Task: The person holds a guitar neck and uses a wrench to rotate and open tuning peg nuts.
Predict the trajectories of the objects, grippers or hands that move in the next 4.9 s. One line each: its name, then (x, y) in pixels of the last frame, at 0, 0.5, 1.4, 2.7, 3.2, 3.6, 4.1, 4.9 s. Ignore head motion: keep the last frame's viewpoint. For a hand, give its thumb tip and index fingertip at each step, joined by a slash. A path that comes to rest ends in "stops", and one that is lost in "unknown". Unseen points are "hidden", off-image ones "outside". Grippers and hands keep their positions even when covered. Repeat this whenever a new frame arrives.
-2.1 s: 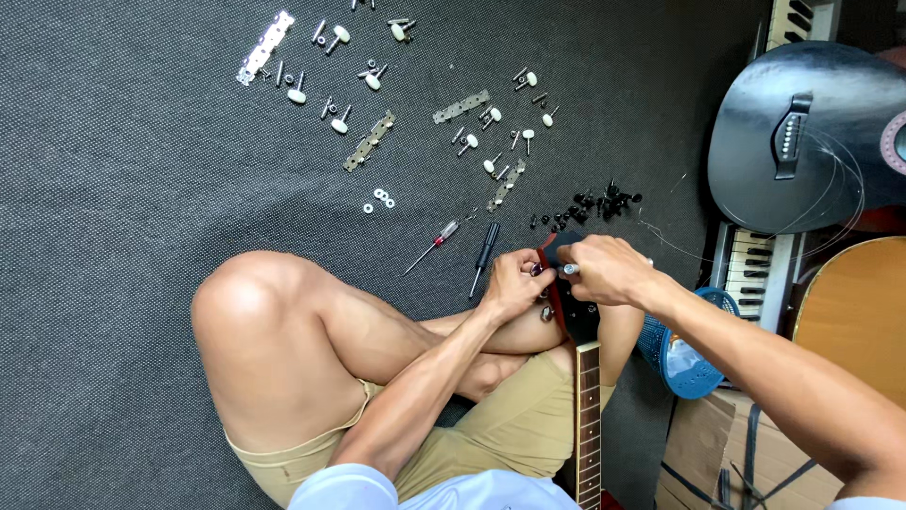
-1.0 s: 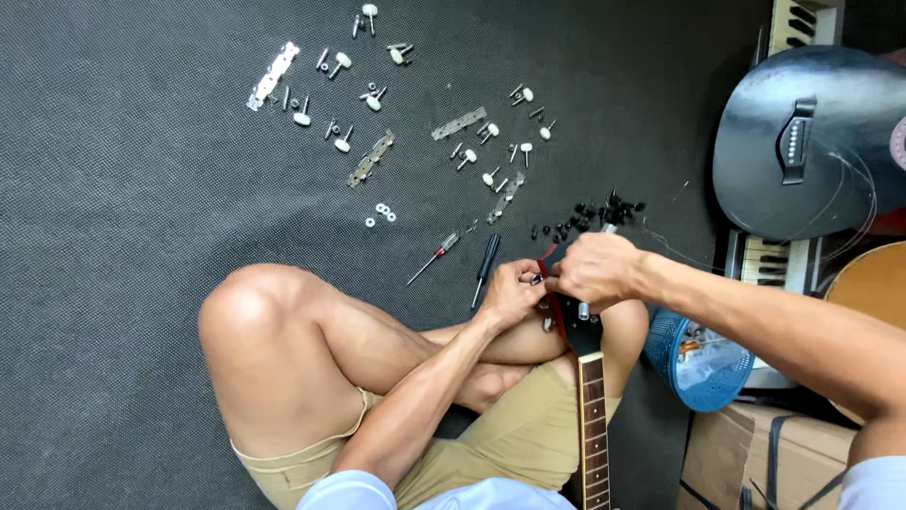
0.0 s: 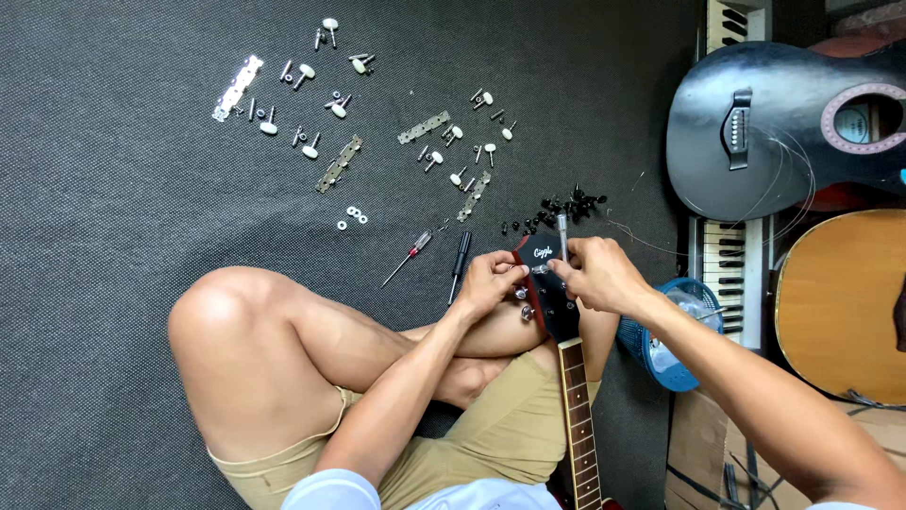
silver cross socket wrench: (563, 241) (556, 245) (553, 247) (607, 247) (592, 258) (563, 255) (553, 252) (553, 261)
left hand: (529, 272)/(529, 265) (526, 272)/(526, 265) (527, 273)/(525, 268) (526, 261)/(515, 234) (533, 273)/(535, 268) (529, 267)/(536, 255) (546, 276)/(548, 263) (547, 273)/(545, 268)
right hand: (557, 264)/(560, 274) (554, 264)/(557, 273) (545, 265)/(547, 271) (619, 257)/(612, 247) (597, 268)/(595, 258) (570, 267)/(566, 258) stops

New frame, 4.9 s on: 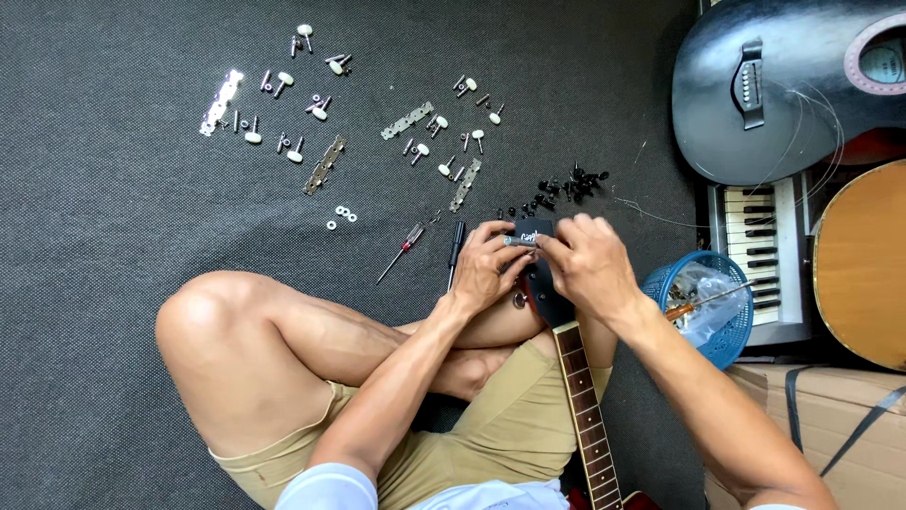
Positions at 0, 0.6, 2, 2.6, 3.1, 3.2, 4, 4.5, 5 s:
silver cross socket wrench: (529, 242) (553, 245) (544, 247) (542, 249) (541, 244) (542, 245) (551, 246) (545, 246) (541, 245)
red guitar with black headstock: (558, 312) (536, 259) (540, 274) (547, 300) (545, 271) (546, 270) stops
right hand: (544, 246)/(542, 243) (525, 257)/(539, 240) (531, 258)/(549, 236) (527, 255)/(535, 255) (534, 256)/(540, 259) (537, 257)/(541, 262) (538, 257)/(545, 261) (536, 256)/(545, 260) (529, 258)/(540, 258)

